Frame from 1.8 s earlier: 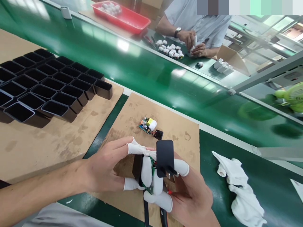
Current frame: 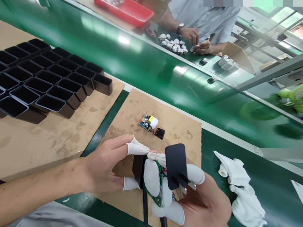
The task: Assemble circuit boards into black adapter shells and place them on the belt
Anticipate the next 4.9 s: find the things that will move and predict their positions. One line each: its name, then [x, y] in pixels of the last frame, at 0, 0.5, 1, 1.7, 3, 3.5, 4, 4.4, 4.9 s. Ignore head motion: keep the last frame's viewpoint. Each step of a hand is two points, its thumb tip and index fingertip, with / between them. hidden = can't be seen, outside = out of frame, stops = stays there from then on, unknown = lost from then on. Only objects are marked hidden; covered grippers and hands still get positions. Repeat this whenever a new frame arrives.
circuit board with black plug cap: [157, 180] [153, 178] [153, 176] hidden [158, 177] [156, 176] [152, 174] [152, 171] [153, 170]

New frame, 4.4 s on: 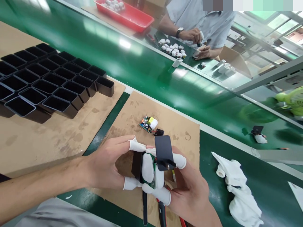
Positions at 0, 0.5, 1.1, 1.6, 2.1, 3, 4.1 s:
black adapter shell: [137, 165] [138, 165] [138, 145] [133, 111] [126, 108] [128, 113] [152, 168]
circuit board with black plug cap: [151, 170] [152, 169] [176, 153] [175, 150] [174, 148] [170, 143] [170, 143]
circuit board with black plug cap: [259, 137] [259, 137] [259, 137] [259, 137] [259, 137] [227, 119] [178, 183]
left hand: [140, 177]/[153, 154] [140, 177]/[151, 153] [139, 153]/[136, 133] [143, 124]/[127, 103] [133, 118]/[121, 100] [132, 122]/[121, 104] [151, 181]/[165, 155]
right hand: [140, 189]/[148, 153] [140, 187]/[150, 153] [173, 154]/[180, 150] [141, 134]/[153, 127] [133, 142]/[153, 140] [217, 115]/[222, 113] [171, 196]/[170, 156]

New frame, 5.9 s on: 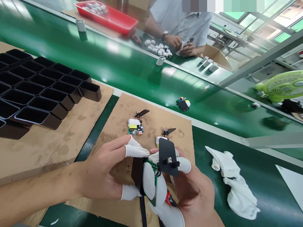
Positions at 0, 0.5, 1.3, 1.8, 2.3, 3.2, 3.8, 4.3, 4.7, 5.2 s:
black adapter shell: [137, 175] [139, 170] hidden hidden outside [68, 219] [69, 212] [70, 216] [81, 180] [105, 176]
circuit board with black plug cap: [153, 182] [145, 177] hidden hidden hidden hidden hidden hidden [55, 199] [91, 220]
black tweezers: [143, 211] [143, 211] [143, 211] [143, 211] [131, 218] outside outside outside [133, 220] [146, 184]
right hand: [151, 192]/[152, 160] [140, 186]/[158, 155] unknown

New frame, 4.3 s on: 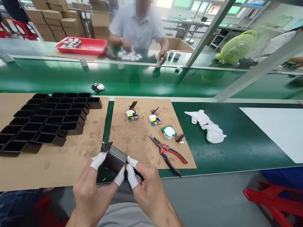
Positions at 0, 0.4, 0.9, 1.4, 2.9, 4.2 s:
black adapter shell: [115, 160] [114, 147] [125, 144] [125, 149] [125, 150] [137, 144]
circuit board with black plug cap: [107, 148] [108, 135] [127, 143] [127, 148] hidden hidden
black tweezers: [136, 172] [150, 160] [147, 140] stops
left hand: [118, 162]/[107, 155] [116, 148]/[107, 140] [122, 156]/[121, 142] [126, 158]/[127, 144] [127, 158]/[125, 156] [125, 157]/[120, 143]
right hand: [128, 166]/[130, 180] [142, 151]/[136, 147] [127, 150]/[124, 139] [127, 142]/[119, 128] [134, 158]/[126, 154] [147, 145]/[145, 137]

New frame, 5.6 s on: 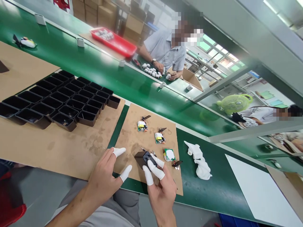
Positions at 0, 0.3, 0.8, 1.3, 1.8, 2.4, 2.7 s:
black adapter shell: [144, 160] [141, 156] [135, 153] [136, 148] [166, 124] [170, 95] [170, 95]
left hand: [126, 161]/[126, 150] [125, 161]/[125, 150] [125, 163]/[124, 151] [124, 165]/[123, 151] [123, 166]/[121, 153] [125, 161]/[123, 151] [111, 131]/[101, 128]
right hand: [146, 166]/[144, 159] [144, 163]/[142, 155] [142, 166]/[139, 157] [144, 159]/[145, 154] [170, 126]/[163, 124] [159, 107]/[162, 111] [141, 125]/[146, 124]

